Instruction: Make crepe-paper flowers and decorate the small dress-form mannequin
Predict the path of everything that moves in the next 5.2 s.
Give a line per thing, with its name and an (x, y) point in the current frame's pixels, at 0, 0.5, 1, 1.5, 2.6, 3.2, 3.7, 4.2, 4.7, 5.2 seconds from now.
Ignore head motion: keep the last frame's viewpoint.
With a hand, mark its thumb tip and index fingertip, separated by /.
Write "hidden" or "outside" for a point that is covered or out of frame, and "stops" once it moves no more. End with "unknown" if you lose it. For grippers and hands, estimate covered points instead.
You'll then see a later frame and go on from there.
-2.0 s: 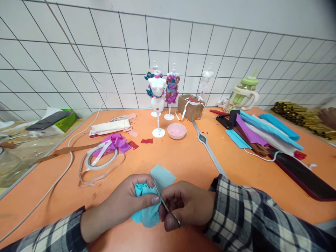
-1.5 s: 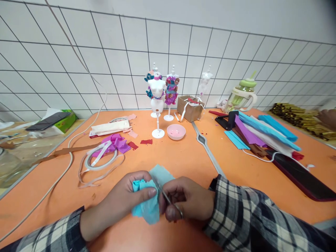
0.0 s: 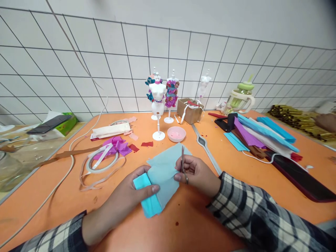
small metal scissors: (183, 165) (201, 146) (197, 154) (193, 171) (167, 200) (168, 204) (172, 202) (175, 197) (172, 205) (174, 208)
long blue crepe paper strip: (152, 192) (161, 176) (161, 182) (156, 175) (151, 172) (146, 182) (154, 180) (158, 186) (151, 193) (139, 204)
left hand: (161, 187)/(156, 176) (155, 180)/(155, 173) (159, 187)/(155, 176) (152, 177)/(154, 166) (140, 165)/(146, 163) (145, 172)/(146, 169) (147, 178)/(145, 150) (149, 171)/(149, 161) (150, 188)/(153, 168) (154, 190)/(157, 169)
right hand: (171, 184)/(179, 171) (196, 154)/(196, 145) (197, 162)/(196, 156) (196, 176)/(190, 184) (158, 223)/(160, 218) (160, 230)/(158, 223) (173, 230)/(164, 225) (178, 218)/(169, 219) (180, 228)/(169, 234) (175, 228)/(172, 232)

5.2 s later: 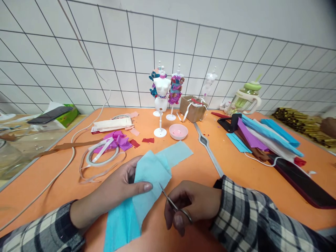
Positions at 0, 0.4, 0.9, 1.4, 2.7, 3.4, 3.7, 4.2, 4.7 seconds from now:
left hand: (154, 186)/(157, 165) (152, 185)/(155, 164) (152, 185)/(155, 165) (152, 184)/(154, 163) (154, 185)/(156, 164) (155, 182)/(156, 158) (156, 185)/(157, 155) stops
right hand: (174, 226)/(170, 228) (169, 230)/(170, 227) (169, 227)/(170, 225) (168, 232)/(169, 225) (166, 228)/(168, 226) (166, 232)/(168, 223) stops

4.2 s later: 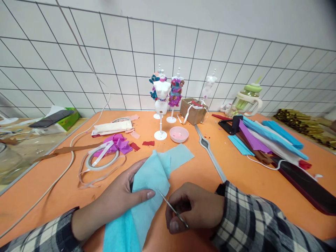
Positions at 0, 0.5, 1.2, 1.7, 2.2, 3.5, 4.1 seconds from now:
long blue crepe paper strip: (138, 209) (137, 208) (138, 210) (138, 209) (139, 209) (139, 215) (139, 216)
left hand: (156, 191)/(157, 160) (157, 190)/(156, 159) (158, 190)/(157, 158) (155, 181)/(156, 166) (154, 183)/(157, 171) (155, 195)/(158, 164) (157, 196)/(158, 164)

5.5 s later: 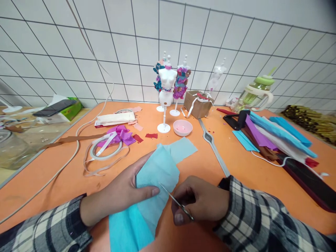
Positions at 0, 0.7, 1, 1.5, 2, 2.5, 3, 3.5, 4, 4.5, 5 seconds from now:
right hand: (173, 229)/(179, 221) (175, 230)/(177, 224) (173, 232)/(179, 223) (174, 236)/(176, 226) (173, 233)/(175, 226) (171, 234)/(178, 223) (172, 234)/(178, 222) (172, 235)/(177, 225) (171, 235)/(176, 225) (173, 236)/(180, 223) (173, 240)/(175, 224)

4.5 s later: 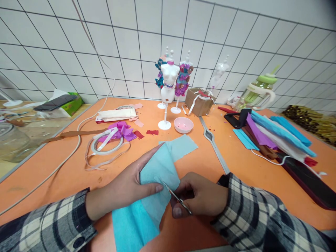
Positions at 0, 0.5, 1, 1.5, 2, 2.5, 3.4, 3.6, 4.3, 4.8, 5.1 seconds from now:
small metal scissors: (178, 199) (178, 198) (177, 198) (177, 198) (178, 198) (178, 199) (176, 191) (177, 185) (179, 191) stops
left hand: (164, 186)/(162, 144) (163, 181)/(162, 145) (164, 183)/(162, 143) (164, 185)/(162, 143) (164, 184)/(162, 143) (163, 185)/(161, 144) (164, 181)/(162, 144) (160, 164)/(148, 148) (164, 171)/(166, 157) (164, 176)/(167, 157) (165, 176)/(167, 158)
right hand: (172, 227)/(180, 216) (173, 231)/(175, 217) (173, 232)/(176, 218) (173, 227)/(173, 217) (174, 226)/(178, 219) (175, 230)/(176, 216) (173, 221)/(174, 212) (173, 214)/(171, 207) (173, 215)/(170, 210) (173, 217)/(171, 207) (173, 216)/(172, 205)

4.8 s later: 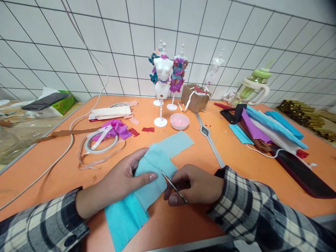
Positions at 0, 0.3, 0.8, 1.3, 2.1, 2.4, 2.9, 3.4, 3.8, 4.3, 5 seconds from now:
small metal scissors: (174, 187) (174, 186) (173, 190) (172, 189) (172, 183) (172, 180) (173, 187) (173, 190) stops
left hand: (159, 173)/(162, 154) (160, 173)/(162, 155) (159, 175)/(162, 152) (155, 167)/(157, 144) (157, 172)/(152, 145) (156, 162)/(153, 163) (160, 171)/(161, 158) (160, 176)/(159, 152) (160, 177)/(160, 150) (161, 178)/(160, 148) (161, 180)/(161, 147)
right hand: (168, 213)/(167, 203) (168, 211)/(168, 201) (168, 218)/(165, 206) (167, 217)/(165, 207) (167, 211)/(166, 203) (166, 206)/(165, 199) (169, 212)/(164, 207) (165, 214)/(166, 205) (168, 216)/(165, 207) (168, 218)/(164, 207) (168, 220)/(168, 210)

